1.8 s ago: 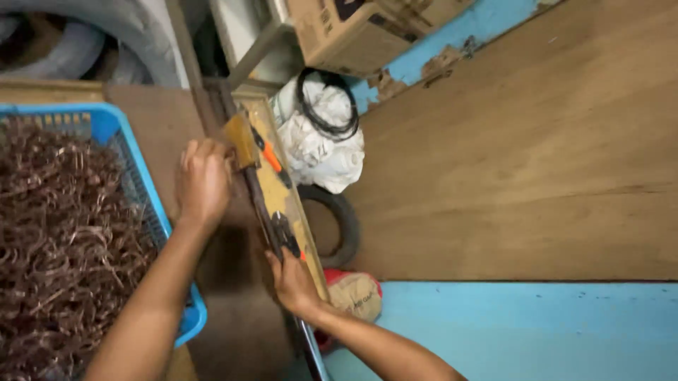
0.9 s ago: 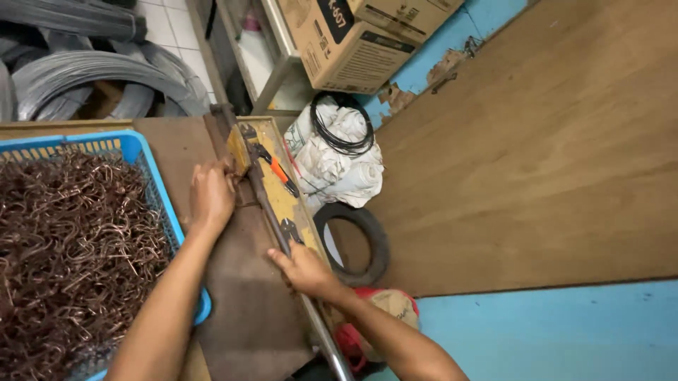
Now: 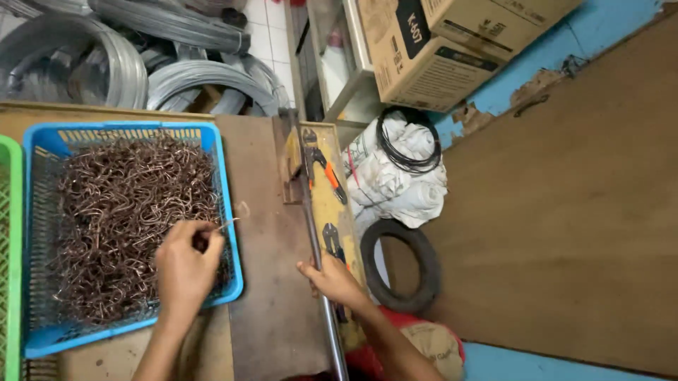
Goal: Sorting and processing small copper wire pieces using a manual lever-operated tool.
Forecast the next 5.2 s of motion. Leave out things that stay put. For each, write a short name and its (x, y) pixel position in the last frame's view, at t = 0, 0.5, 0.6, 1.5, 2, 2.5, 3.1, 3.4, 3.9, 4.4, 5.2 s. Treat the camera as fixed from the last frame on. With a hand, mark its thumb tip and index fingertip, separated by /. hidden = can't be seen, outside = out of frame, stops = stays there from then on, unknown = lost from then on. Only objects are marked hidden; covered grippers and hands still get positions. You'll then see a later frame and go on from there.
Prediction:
bent copper wire piece: (233, 219) (181, 239) (179, 242) hidden hidden hidden hidden hidden hidden hidden hidden
bent copper wire piece: hidden hidden hidden hidden hidden hidden hidden hidden (149, 243) (273, 232) (273, 185)
left hand: (212, 238)/(210, 230) (163, 253)/(161, 247) (162, 257)/(161, 249) (27, 329)/(11, 313) (40, 339)/(45, 330) (37, 333)/(43, 329) (35, 341)/(35, 344) outside (148, 248)/(133, 235) (266, 241)/(274, 230) (266, 189)/(261, 185)
right hand: (302, 266)/(315, 273) (294, 268)/(311, 226) (262, 265)/(262, 221) (134, 232)/(124, 200) (60, 302)/(52, 282) (85, 306)/(81, 291) (100, 304)/(97, 287) (109, 287)/(98, 259) (163, 275)/(154, 251) (284, 236)/(277, 234) (310, 257)/(313, 249)

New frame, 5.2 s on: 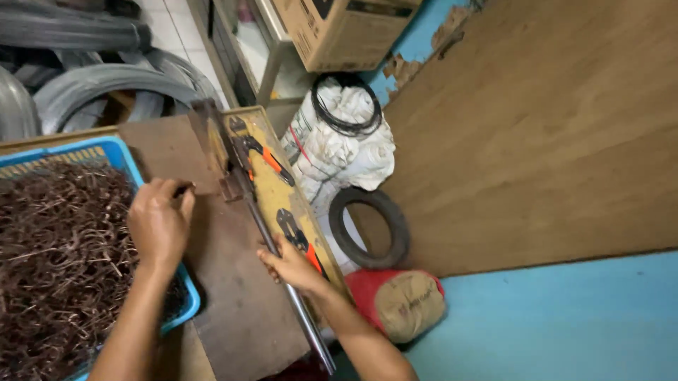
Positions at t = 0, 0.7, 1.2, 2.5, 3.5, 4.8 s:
long metal press lever: (270, 241) (277, 229) (276, 231) (269, 239) (270, 229) (261, 248)
bent copper wire piece: (197, 190) (224, 172) (223, 173) (216, 169) (219, 158) (211, 201)
left hand: (190, 197)/(182, 194) (213, 178)/(209, 175) (213, 181)/(210, 178) (212, 174)/(211, 172) (217, 161)/(217, 162) (199, 210)/(199, 202)
right hand: (260, 252)/(263, 244) (262, 242)/(253, 220) (264, 245)/(256, 222) (266, 245)/(274, 255) (270, 241)/(280, 251) (255, 262)/(272, 270)

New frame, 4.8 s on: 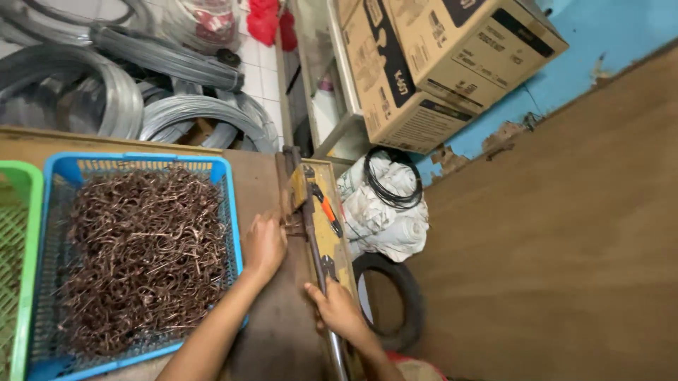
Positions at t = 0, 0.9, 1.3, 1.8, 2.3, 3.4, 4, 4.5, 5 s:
bent copper wire piece: hidden hidden hidden hidden hidden outside outside (21, 298) (179, 258)
left hand: (277, 231)/(278, 224) (101, 283)/(94, 268) (36, 359)/(28, 340) (33, 356)/(42, 345) outside outside outside outside (153, 266)/(162, 257)
right hand: (309, 289)/(320, 301) (288, 293)/(293, 267) (94, 344)/(77, 325) (21, 375)/(5, 362) (4, 362)/outside outside outside (23, 292)/(20, 290) (189, 263)/(183, 258)

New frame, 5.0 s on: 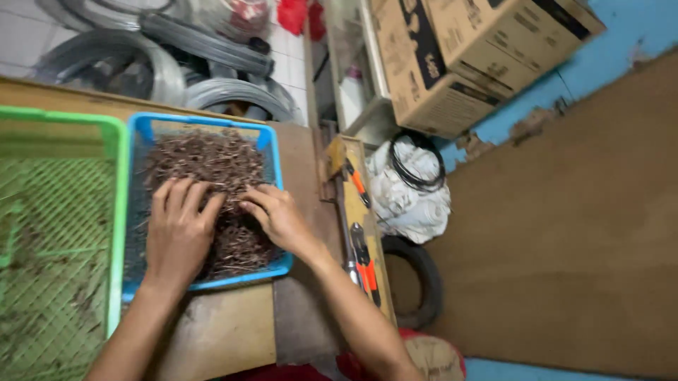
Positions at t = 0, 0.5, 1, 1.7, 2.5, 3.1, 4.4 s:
long metal press lever: (345, 233) (345, 233) (363, 225) (369, 217) (351, 224) stops
bent copper wire piece: (235, 199) (308, 184) (326, 178) (327, 169) (326, 168) (327, 163) (334, 164)
left hand: (215, 203)/(222, 196) (305, 185)/(304, 181) (309, 182)/(307, 179) (320, 173)/(319, 170) (321, 170)/(318, 167) (324, 167)/(323, 162) (330, 163)/(329, 159)
right hand: (243, 204)/(238, 200) (340, 203)/(349, 185) (350, 226)/(349, 219) (357, 219)/(351, 205) (345, 223)/(347, 225) stops

